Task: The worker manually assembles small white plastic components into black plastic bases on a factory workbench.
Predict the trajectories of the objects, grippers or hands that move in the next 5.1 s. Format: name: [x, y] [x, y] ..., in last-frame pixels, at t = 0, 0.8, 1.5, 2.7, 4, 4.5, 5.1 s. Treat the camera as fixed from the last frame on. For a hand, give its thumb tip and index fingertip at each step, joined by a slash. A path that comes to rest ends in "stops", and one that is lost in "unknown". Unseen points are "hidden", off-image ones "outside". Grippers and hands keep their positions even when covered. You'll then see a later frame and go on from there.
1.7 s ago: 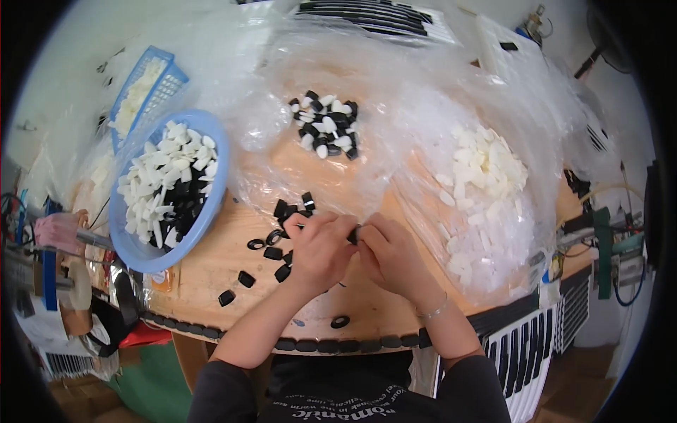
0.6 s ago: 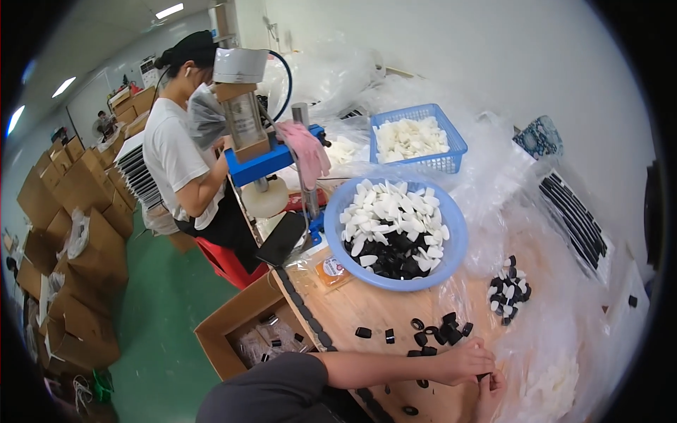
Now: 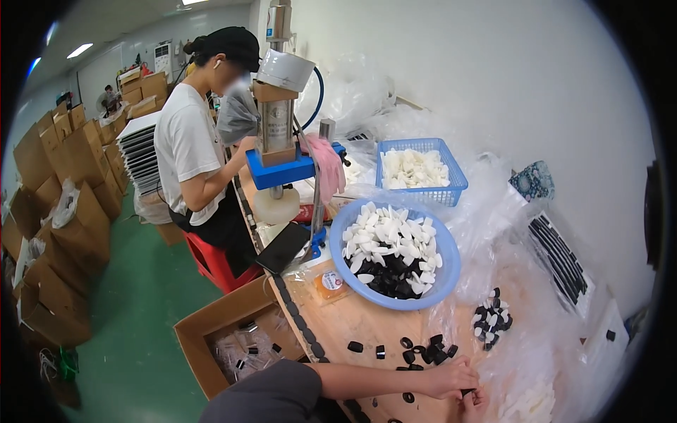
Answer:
black oval plastic base: [467, 390] [476, 388] [454, 387] [488, 341] stops
white plastic insert: hidden [470, 379] [446, 378] [483, 336] stops
black oval plastic base: hidden hidden hidden [443, 388] [473, 389] [466, 390] [463, 390]
left hand: [456, 398]/[473, 388] [458, 374]/[474, 359] [458, 367]/[457, 364] [439, 393]/[446, 386] [454, 384]/[457, 384] stops
right hand: [465, 393]/[467, 385] [480, 386]/[481, 378] [470, 384]/[471, 378] [476, 397]/[482, 392] [467, 392]/[480, 384] [458, 397]/[486, 391] [461, 396]/[475, 393]

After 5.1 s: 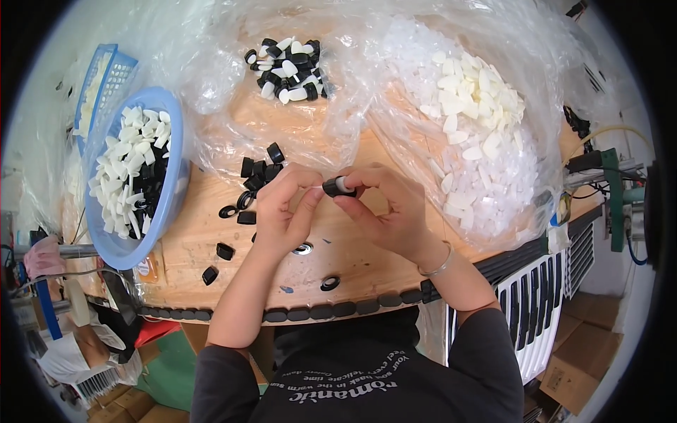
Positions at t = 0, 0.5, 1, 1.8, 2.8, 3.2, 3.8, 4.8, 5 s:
black oval plastic base: [333, 187] [338, 188] [338, 201] [331, 192] [318, 182] [321, 182] [344, 192] [341, 190] [343, 186]
white plastic insert: [343, 185] [329, 195] [339, 199] [331, 191] [317, 181] [320, 182] [345, 192] [342, 190] [346, 186]
left hand: [321, 190]/[320, 187] [329, 201]/[330, 193] [322, 204]/[331, 192] [331, 202]/[321, 173] [318, 194]/[309, 161] [323, 195]/[315, 165] [339, 203]/[341, 176] [335, 202]/[334, 174] [330, 196]/[328, 174]
right hand: [338, 201]/[347, 182] [341, 201]/[345, 178] [343, 214]/[345, 199] [332, 208]/[338, 194] [446, 157]/[448, 152] [445, 149]/[448, 150] [363, 201]/[368, 199] [337, 207]/[330, 184] [341, 203]/[336, 176]

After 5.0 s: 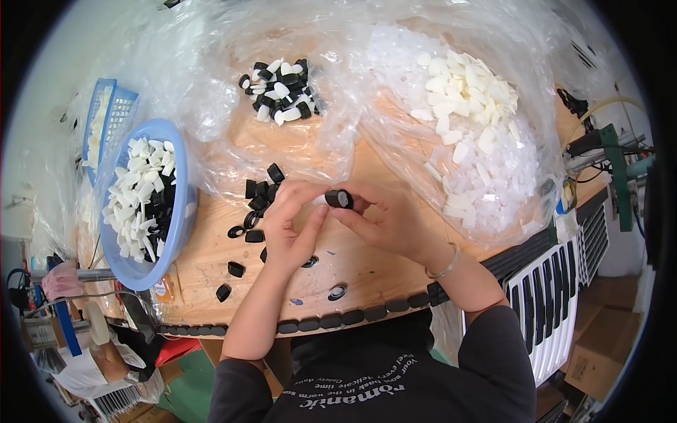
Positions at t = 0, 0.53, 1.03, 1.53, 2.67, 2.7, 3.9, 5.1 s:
black oval plastic base: [337, 199] [334, 202] [327, 207] [330, 215] [312, 199] [312, 199] [331, 210] [326, 202]
white plastic insert: [341, 199] [338, 202] [326, 205] hidden [311, 199] [311, 199] [331, 208] [329, 200]
small translucent plastic piece: hidden hidden hidden hidden hidden hidden [443, 151] [335, 185]
left hand: [327, 209]/[322, 189] [322, 209]/[319, 205] [333, 217]/[320, 189] [335, 219]/[329, 194] [308, 210]/[306, 179] [309, 210]/[307, 179] [325, 220]/[329, 189] [330, 212]/[320, 185]
right hand: [337, 215]/[329, 191] [333, 216]/[329, 197] [330, 213]/[325, 203] [329, 211]/[322, 207] [495, 171]/[495, 172] [491, 173]/[491, 174] [454, 153]/[452, 148] [337, 196]/[341, 199]

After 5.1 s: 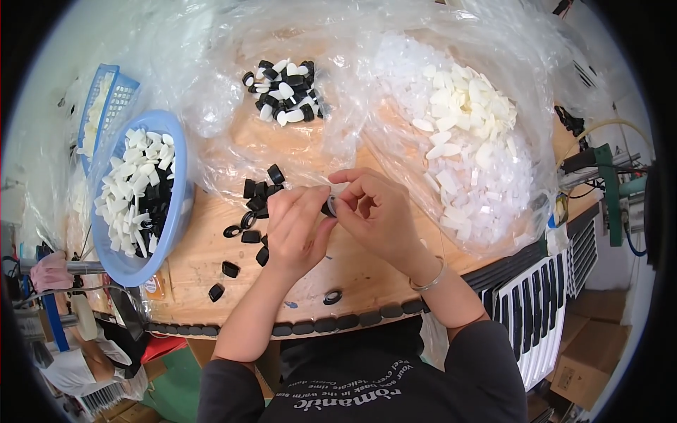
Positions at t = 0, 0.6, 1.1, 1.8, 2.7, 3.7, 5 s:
black oval plastic base: [329, 206] [336, 216] [338, 210] [346, 195] [342, 199] hidden hidden
left hand: [331, 217]/[325, 189] [339, 224]/[335, 196] [336, 220]/[336, 190] [310, 201]/[311, 199] [320, 203]/[322, 210] [263, 176]/[269, 175] [307, 280]/[308, 252]
right hand: [340, 201]/[344, 204] [333, 212]/[327, 211] [336, 212]/[327, 200] [348, 202]/[339, 182] [344, 206]/[334, 188] [374, 167]/[378, 135] [349, 227]/[358, 223]

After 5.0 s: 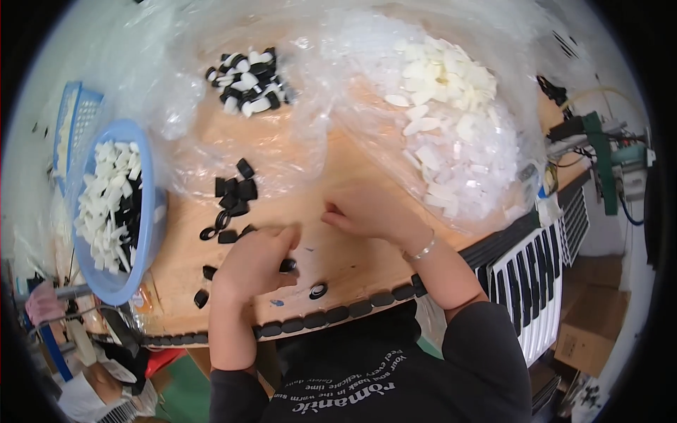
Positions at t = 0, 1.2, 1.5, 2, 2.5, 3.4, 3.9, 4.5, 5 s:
black oval plastic base: [287, 265] [287, 265] [287, 265] [299, 241] [312, 217] [292, 187] [295, 185] [306, 175] [315, 184]
white plastic insert: hidden hidden hidden hidden hidden [323, 186] [324, 186] [340, 163] [352, 165]
left hand: [290, 275]/[288, 246] [278, 228]/[266, 210] [273, 277]/[259, 250] [291, 265]/[294, 247] [308, 235]/[311, 208] [300, 203]/[295, 174] [305, 197]/[301, 175] [312, 170]/[312, 165] [320, 178]/[319, 176]
right hand: [328, 216]/[337, 210] [331, 217]/[341, 211] [331, 209]/[339, 205] [323, 218]/[335, 213] [420, 130]/[414, 118] [323, 191]/[320, 181] [315, 201]/[306, 187] [335, 161]/[325, 151] [339, 172]/[341, 156]

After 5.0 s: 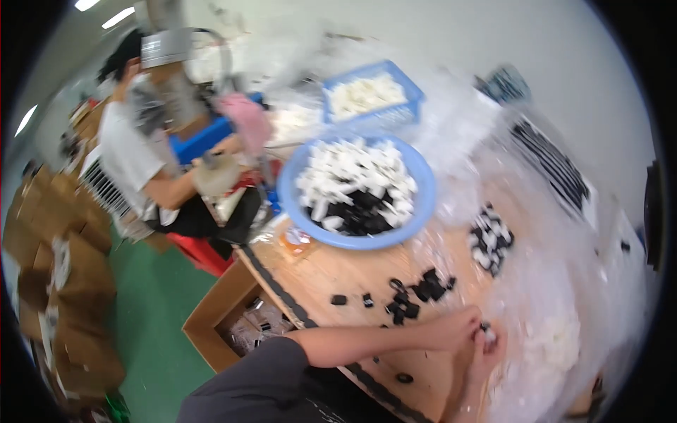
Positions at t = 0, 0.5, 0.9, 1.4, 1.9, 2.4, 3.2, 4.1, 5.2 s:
black oval plastic base: [484, 328] [481, 324] [481, 326] [485, 329] [483, 326] [483, 330] [480, 332] [487, 332] [475, 305]
white plastic insert: [490, 335] [480, 329] [474, 331] [474, 330] [471, 329] [471, 332] [465, 333] [469, 328] [460, 299]
left hand: [473, 325]/[473, 324] [466, 324]/[466, 323] [463, 326]/[465, 325] [461, 327]/[468, 324] [459, 322]/[469, 319] [458, 326]/[467, 322] [454, 328]/[466, 323] [460, 329]/[481, 316] [455, 308]/[473, 284]
right hand: [479, 332]/[488, 325] [469, 334]/[496, 322] [464, 337]/[492, 330] [469, 336]/[482, 331] [468, 336]/[476, 333] [467, 337]/[475, 334] [462, 341]/[473, 337] [461, 339]/[473, 335] [513, 339]/[515, 335]

